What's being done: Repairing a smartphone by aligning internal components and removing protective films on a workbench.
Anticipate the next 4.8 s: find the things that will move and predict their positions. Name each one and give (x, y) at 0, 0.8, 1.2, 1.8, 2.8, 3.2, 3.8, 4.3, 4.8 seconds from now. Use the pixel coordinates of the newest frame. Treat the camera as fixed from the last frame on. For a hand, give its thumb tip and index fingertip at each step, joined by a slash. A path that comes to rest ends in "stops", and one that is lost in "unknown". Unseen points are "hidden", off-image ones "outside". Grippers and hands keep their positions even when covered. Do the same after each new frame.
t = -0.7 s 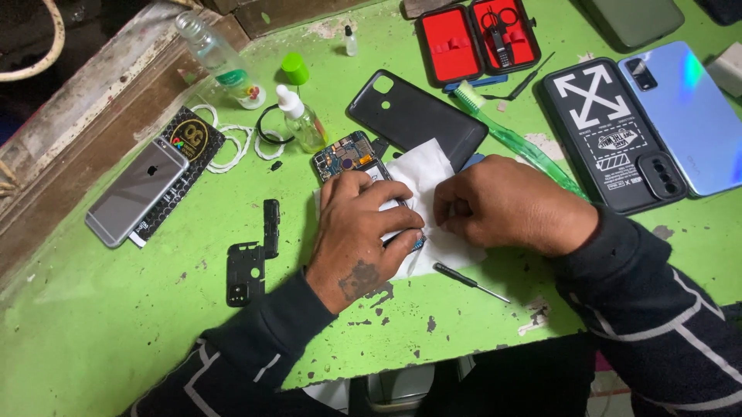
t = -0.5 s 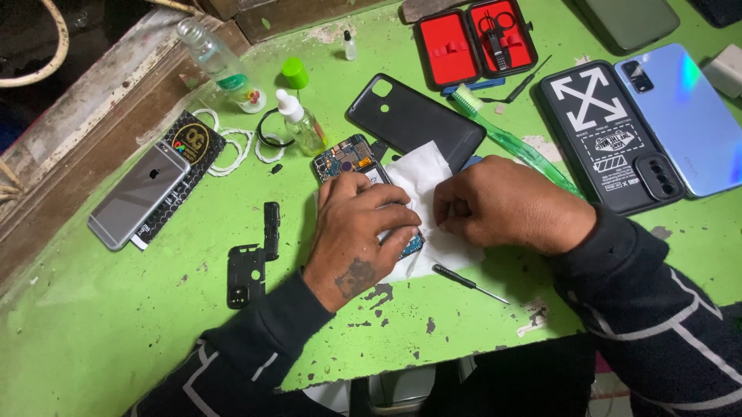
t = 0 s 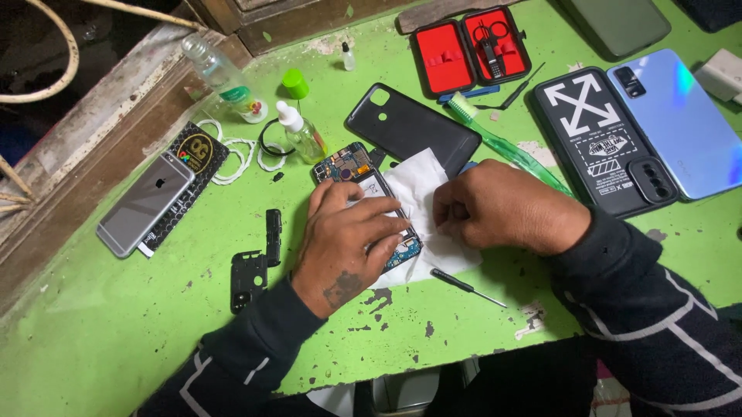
thin black antenna cable: hidden hidden hidden hidden (427, 221) (426, 222) (414, 210) (405, 209) (398, 210)
left hand: (401, 234)/(405, 229) (396, 248)/(408, 227) (401, 250)/(409, 223) (402, 247)/(413, 218) (419, 221)/(410, 215) (414, 218)/(417, 216) (404, 203)/(407, 205) (395, 205)/(412, 188) (387, 190)/(398, 180)
right hand: (443, 232)/(448, 224) (426, 220)/(418, 211) (436, 244)/(431, 225) (430, 239)/(437, 223) (436, 224)/(451, 222) (436, 227)/(450, 220) (424, 225)/(420, 222) (411, 216)/(411, 209) (409, 224)/(408, 228)

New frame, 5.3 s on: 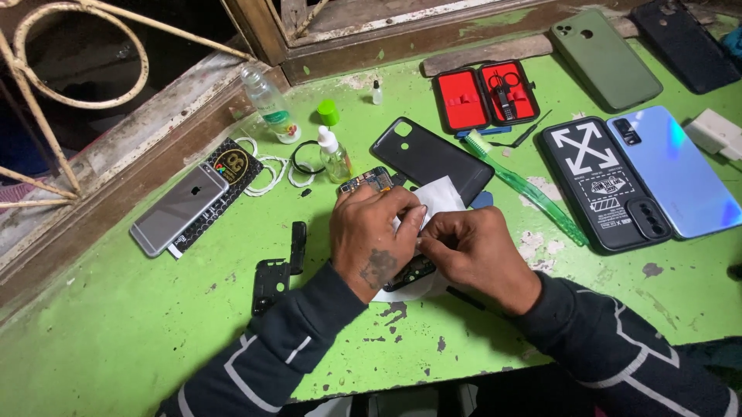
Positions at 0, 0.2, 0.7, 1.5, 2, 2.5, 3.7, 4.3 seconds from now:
thin black antenna cable: (419, 234) (416, 225) stops
left hand: (422, 207)/(414, 208) (409, 199)/(403, 203) (400, 195)/(403, 190) (390, 204)/(405, 202) (386, 197)/(403, 200) (388, 188)/(402, 197) (420, 229)/(402, 205) (424, 235)/(402, 207)
right hand: (423, 238)/(427, 253) (428, 235)/(429, 252) (427, 244)/(428, 257) (428, 229)/(424, 214) (425, 230)/(418, 215) (427, 231)/(420, 214) (449, 222)/(435, 206) (448, 225)/(430, 211)

